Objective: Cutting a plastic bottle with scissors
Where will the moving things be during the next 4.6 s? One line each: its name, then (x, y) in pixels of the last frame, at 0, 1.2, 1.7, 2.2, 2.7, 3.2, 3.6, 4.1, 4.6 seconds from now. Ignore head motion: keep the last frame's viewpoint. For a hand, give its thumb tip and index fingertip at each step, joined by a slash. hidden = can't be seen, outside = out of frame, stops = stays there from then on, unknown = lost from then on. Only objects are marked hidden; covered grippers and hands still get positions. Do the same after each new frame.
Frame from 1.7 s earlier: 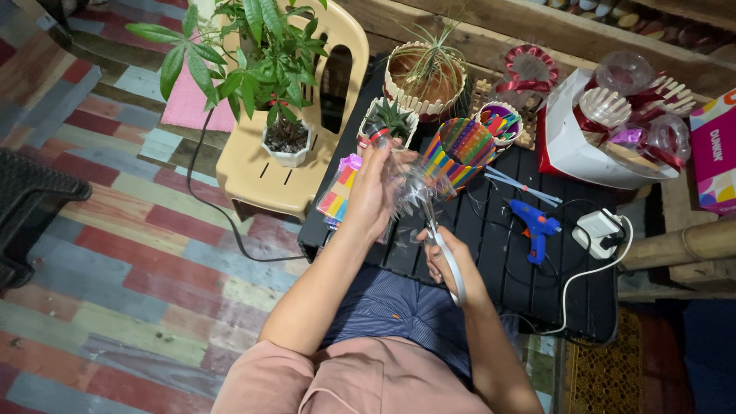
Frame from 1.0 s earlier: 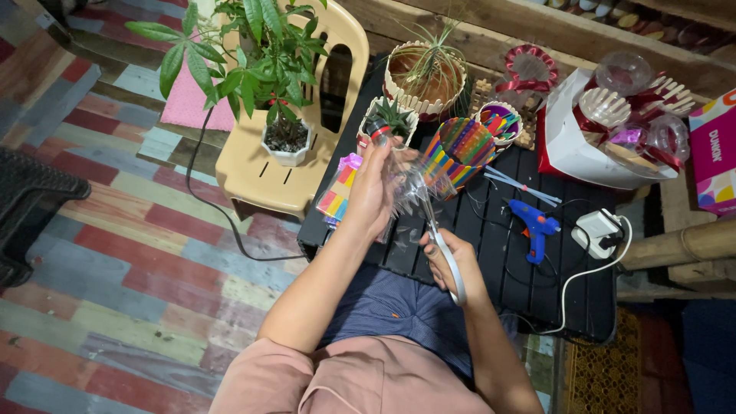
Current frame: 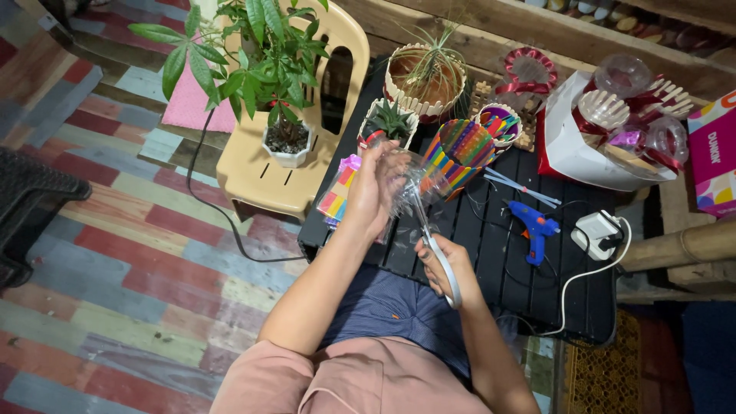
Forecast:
right hand: (420, 249)/(416, 252) (438, 252)/(417, 240) (435, 248)/(417, 239) (433, 246)/(418, 241) (434, 250)/(418, 241) (430, 246)/(417, 242) (428, 246)/(419, 246) stops

